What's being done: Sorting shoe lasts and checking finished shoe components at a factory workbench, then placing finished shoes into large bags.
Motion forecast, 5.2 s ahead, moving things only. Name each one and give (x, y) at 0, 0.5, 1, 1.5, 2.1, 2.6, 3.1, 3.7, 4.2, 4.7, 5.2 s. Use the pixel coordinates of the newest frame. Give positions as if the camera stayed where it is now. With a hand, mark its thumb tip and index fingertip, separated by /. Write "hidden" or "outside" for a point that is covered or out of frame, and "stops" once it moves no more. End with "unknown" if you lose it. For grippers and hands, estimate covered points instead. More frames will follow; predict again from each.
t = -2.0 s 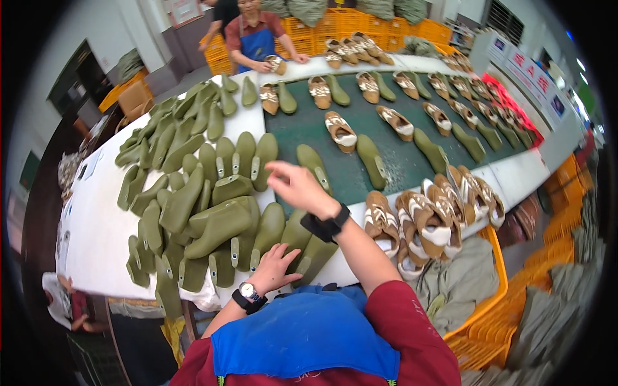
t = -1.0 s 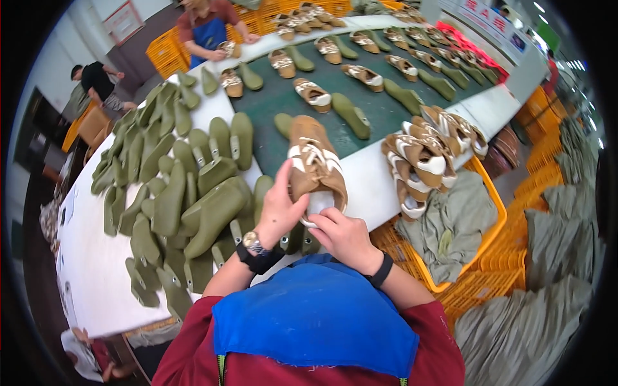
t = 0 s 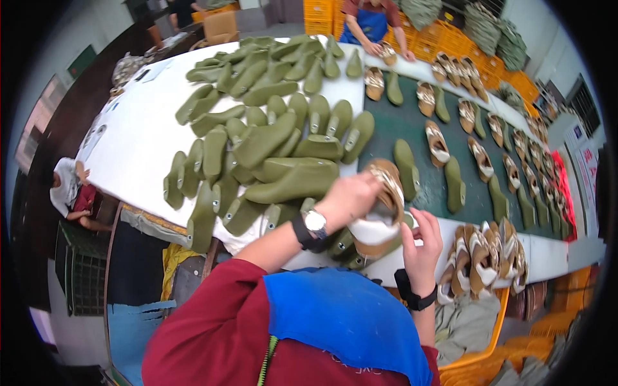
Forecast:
brown sneaker upper with white stripes: (379, 207) (398, 186) (393, 149) (385, 132) (397, 139) stops
left hand: (368, 195)/(376, 188) (381, 189)/(392, 168) (336, 255)/(342, 231) (335, 258)/(338, 235) (335, 251)/(338, 229) (340, 251)/(339, 232) (340, 252)/(339, 233) (340, 256)/(338, 236) (350, 255)/(343, 239) (357, 249)/(356, 225) (353, 248)/(348, 228)
right hand: (404, 228)/(413, 212) (385, 242)/(394, 225) (392, 165)/(400, 161) (387, 160)/(383, 153) (354, 256)/(364, 243) (365, 256)/(373, 241) unknown

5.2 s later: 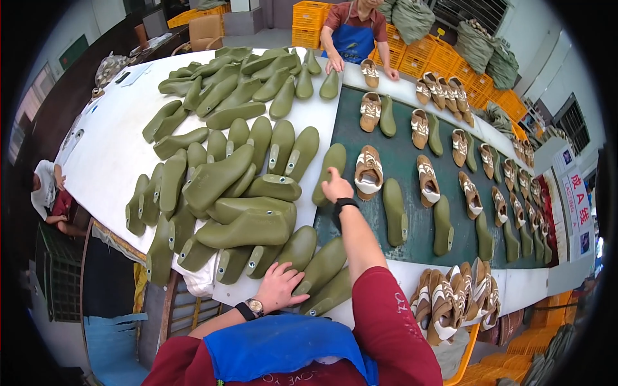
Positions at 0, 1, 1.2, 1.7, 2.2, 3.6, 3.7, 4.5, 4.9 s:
green plastic shoe last: (329, 172) (344, 203) stops
brown sneaker upper with white stripes: (441, 307) (441, 307) (437, 303) (375, 274) (347, 282) (369, 199) (367, 193) (335, 158) (335, 158)
left hand: (307, 295)/(303, 275) (303, 290)/(304, 269) (302, 289)/(299, 270) (327, 298)/(338, 255) (333, 300)/(337, 259) (309, 285)/(315, 255) (299, 290)/(306, 261) (288, 298)/(291, 272) (299, 319)/(327, 307)
right hand: (326, 183)/(331, 170) (360, 233)/(363, 219) (432, 311)/(439, 306) (345, 332)/(358, 331) (356, 312)/(368, 303) (381, 246)/(387, 236) (377, 234)/(383, 224) (349, 187)/(349, 180) (349, 356)/(354, 347)

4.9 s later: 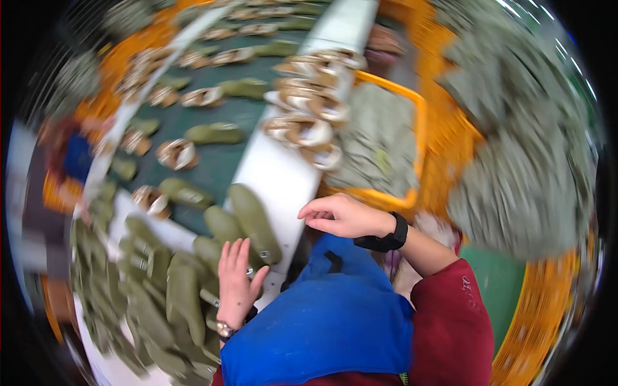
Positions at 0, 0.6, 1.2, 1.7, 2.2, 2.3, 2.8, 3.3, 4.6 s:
large green woven sack of shoes: hidden hidden hidden hidden hidden hidden hidden (563, 107) (522, 63)
left hand: (265, 271)/(248, 243) (454, 358)/(503, 335) unknown
right hand: (315, 225)/(305, 219) (399, 328)/(397, 328) (407, 320)/(408, 316) (459, 298)/(457, 295) (473, 288)/(469, 283) (478, 288)/(474, 284) (517, 273)/(515, 270) (536, 238)/(534, 236) (540, 50)/(537, 47)

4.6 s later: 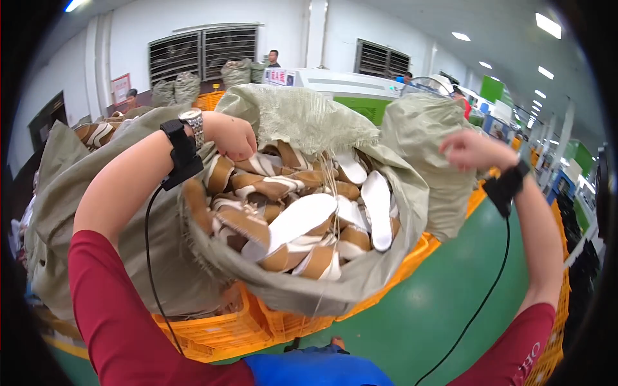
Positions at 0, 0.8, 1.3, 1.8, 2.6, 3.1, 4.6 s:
large green woven sack of shoes: (304, 207) (278, 192) (273, 198) (269, 198) (271, 202) (277, 192) (282, 206)
left hand: (247, 155)/(247, 157) (207, 81)/(206, 82) (224, 121)/(220, 125) (216, 127)/(215, 128) (220, 131)/(222, 131) (216, 126)/(219, 126) (215, 102)/(205, 104)
right hand: (447, 160)/(441, 155) (319, 101)/(321, 96) (313, 122)/(308, 136) (307, 119)/(302, 124) (296, 111)/(291, 112) (321, 127)/(315, 131) (357, 148)/(353, 149)

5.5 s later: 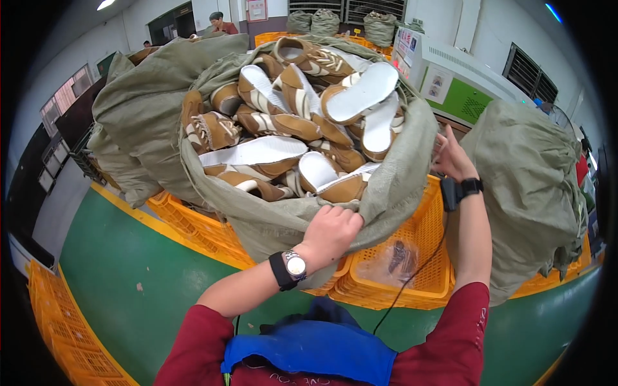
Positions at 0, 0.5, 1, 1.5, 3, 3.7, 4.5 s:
large green woven sack of shoes: (304, 154) (304, 148) (298, 149) (300, 154) (300, 173) (307, 161) (294, 157)
left hand: (351, 231)/(351, 221) (380, 236)/(395, 219) (384, 249)/(394, 229) (331, 55)/(329, 53) (341, 74)/(337, 66) (383, 66)/(375, 57) (347, 250)/(358, 225)
right hand: (446, 128)/(425, 134) (422, 166)/(411, 163) (414, 144)/(405, 143) (416, 127)/(407, 126) (379, 117)/(374, 118) (418, 148)/(412, 145) (406, 177)/(403, 175)

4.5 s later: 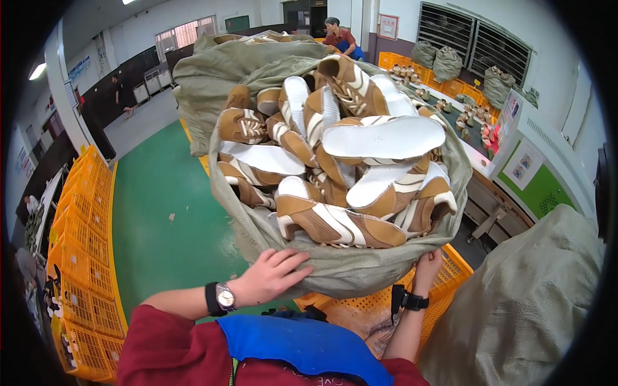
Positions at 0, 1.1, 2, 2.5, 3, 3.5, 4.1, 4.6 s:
brown sneaker upper with cream laces: (338, 224) (328, 229) (420, 170) (407, 159) (334, 122) (348, 108) stops
brown sneaker uppers with white insoles: (269, 100) (259, 105) (256, 105) (233, 36) (270, 112) (275, 115) (274, 114) (284, 105)
bunch of brown sneaker uppers: (352, 87) (352, 87) (352, 87) (352, 87) (352, 87) (352, 87) (390, 105) (351, 95)
left hand: (289, 281)/(310, 266) (253, 102)/(256, 97) (237, 130)/(238, 105) (221, 21)/(231, 23) (256, 115)/(278, 128) (262, 123)/(278, 133) (258, 123)/(274, 135) (269, 133)/(287, 145)
right hand: (424, 251)/(422, 248) (348, 250)/(365, 225) (438, 165)/(424, 171) (424, 148)/(423, 151) (350, 118)/(358, 97) (418, 88)/(423, 96) (429, 111)/(421, 119) (356, 125)/(367, 126)

